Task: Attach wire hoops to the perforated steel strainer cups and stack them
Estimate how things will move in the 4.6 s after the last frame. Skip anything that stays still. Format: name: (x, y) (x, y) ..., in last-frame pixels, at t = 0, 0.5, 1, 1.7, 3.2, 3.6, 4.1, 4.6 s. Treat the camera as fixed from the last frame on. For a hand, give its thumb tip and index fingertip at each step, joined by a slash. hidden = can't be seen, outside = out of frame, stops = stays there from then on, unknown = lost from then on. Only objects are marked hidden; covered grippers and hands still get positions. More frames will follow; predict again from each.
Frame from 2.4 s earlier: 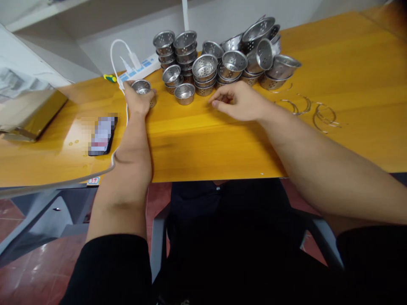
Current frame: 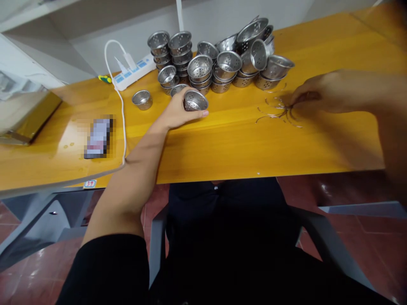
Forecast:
perforated steel strainer cup: (195, 102) (193, 95) (195, 95) (198, 99) (198, 90) (202, 92) (204, 95) (207, 97)
thin wire hoop: hidden (286, 100) (269, 75) (218, 97) (220, 83) (223, 86) (218, 91) (211, 92)
left hand: (207, 118)/(199, 98) (206, 113)/(195, 88) (204, 113)/(200, 89) (207, 119)/(203, 97) (208, 106)/(198, 77) (206, 110)/(202, 81) (210, 113)/(205, 85) (220, 113)/(208, 86)

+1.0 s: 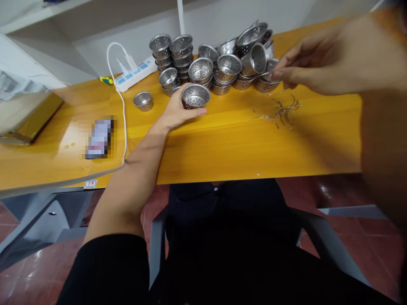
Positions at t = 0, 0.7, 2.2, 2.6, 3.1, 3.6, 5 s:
perforated steel strainer cup: (196, 97) (199, 101) (199, 92) (203, 94) (205, 97) (208, 98) (206, 100)
thin wire hoop: (270, 77) (219, 99) (221, 85) (224, 87) (219, 93) (213, 94) (209, 102)
left hand: (205, 114)/(201, 91) (208, 120)/(204, 99) (209, 108)/(200, 79) (207, 111)/(204, 83) (211, 114)/(206, 86) (221, 114)/(209, 88) (214, 118)/(211, 92)
right hand: (273, 76)/(272, 76) (213, 106)/(222, 102) (215, 83)/(218, 83) (212, 81)/(213, 72) (205, 89)/(211, 91) (203, 90)/(208, 91) (208, 104)/(217, 99)

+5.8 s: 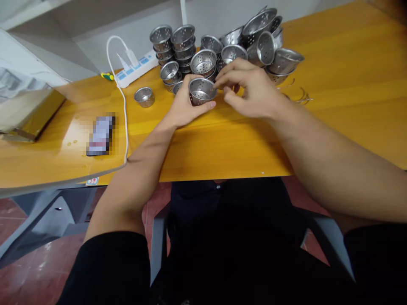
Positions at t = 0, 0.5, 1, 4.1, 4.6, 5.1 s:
perforated steel strainer cup: (202, 91) (202, 91) (201, 92) (212, 89) stops
perforated steel strainer cup: (144, 97) (144, 97) (144, 97) (178, 76) (180, 77) (182, 78)
thin wire hoop: hidden hidden hidden (268, 113) (266, 110) (252, 107)
left hand: (213, 107)/(203, 81) (214, 109)/(205, 81) (206, 108)/(203, 81) (195, 88)/(172, 63) (196, 88)/(175, 66) (197, 91)/(178, 66)
right hand: (211, 97)/(210, 94) (209, 108)/(197, 103) (207, 103)/(208, 99) (272, 109)/(275, 105) (273, 108)/(274, 111) (246, 114)/(258, 113)

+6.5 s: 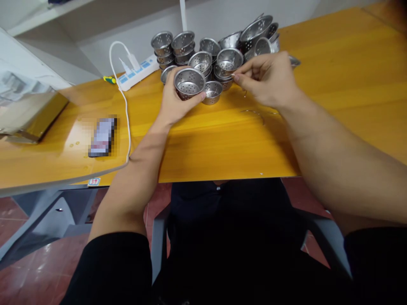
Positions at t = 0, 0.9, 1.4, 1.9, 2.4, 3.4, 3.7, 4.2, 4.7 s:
perforated steel strainer cup: (189, 84) (191, 83) (188, 83) (204, 89) (211, 95) (211, 95) (211, 95) (208, 93) (205, 92)
thin wire hoop: (238, 86) (236, 86) (236, 87) (228, 93) (221, 94) (214, 99) (213, 98) (209, 98) (209, 95)
left hand: (206, 96)/(190, 69) (208, 97)/(189, 73) (202, 98)/(189, 67) (213, 104)/(203, 74) (221, 114)/(211, 82) (217, 110)/(215, 85) (220, 108)/(215, 85) (216, 106)/(212, 85) (212, 105)/(205, 81)
right hand: (223, 80)/(229, 81) (222, 80)/(229, 83) (220, 83)/(227, 83) (221, 83)/(223, 84) (211, 89)/(217, 88) (218, 101)/(224, 95) (216, 103)/(224, 94) (213, 104)/(218, 89) (210, 108)/(211, 98)

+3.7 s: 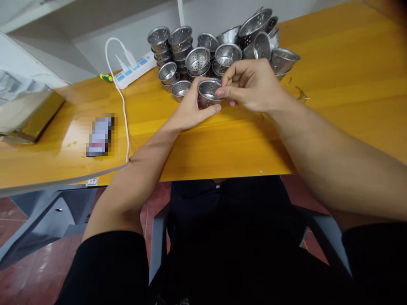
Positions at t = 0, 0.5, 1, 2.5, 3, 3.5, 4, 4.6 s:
perforated steel strainer cup: (209, 92) (206, 91) (203, 90) (210, 81) stops
left hand: (219, 106)/(213, 83) (215, 103)/(210, 82) (210, 102)/(203, 78) (157, 79)/(157, 72) (161, 91)/(162, 76) (166, 85)/(163, 75) (189, 105)/(186, 98) (159, 70)/(153, 60)
right hand: (214, 100)/(222, 92) (211, 102)/(216, 86) (208, 105)/(209, 95) (210, 90)/(212, 86) (205, 90)/(207, 84) (207, 89)/(213, 82) stops

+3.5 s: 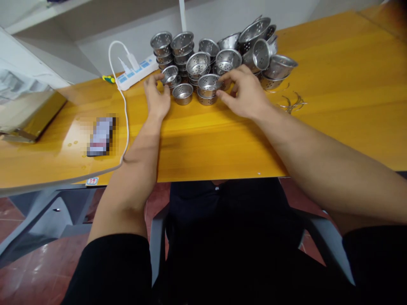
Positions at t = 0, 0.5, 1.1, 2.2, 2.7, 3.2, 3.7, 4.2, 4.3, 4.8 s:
stack of steel strainer cups: (164, 61) (164, 61) (164, 61) hidden (161, 96) (159, 93) stops
perforated steel strainer cup: (161, 42) (161, 42) (161, 42) hidden (147, 73) (145, 71) (149, 66) (198, 90) (210, 88) (234, 96)
perforated steel strainer cup: (163, 53) (163, 53) (163, 53) hidden (151, 84) (148, 82) (152, 81) (193, 103) (191, 97) (185, 90)
left hand: (168, 87)/(165, 78) (190, 107)/(187, 101) (161, 73)/(156, 63) unknown
right hand: (208, 92)/(214, 86) (209, 92)/(215, 87) (209, 92)/(216, 86) (213, 90)/(216, 83) (218, 88)/(217, 82) (214, 86)/(215, 83) (215, 76)/(215, 79) (198, 108)/(202, 105) (207, 92)/(216, 96) (241, 103)/(241, 100)

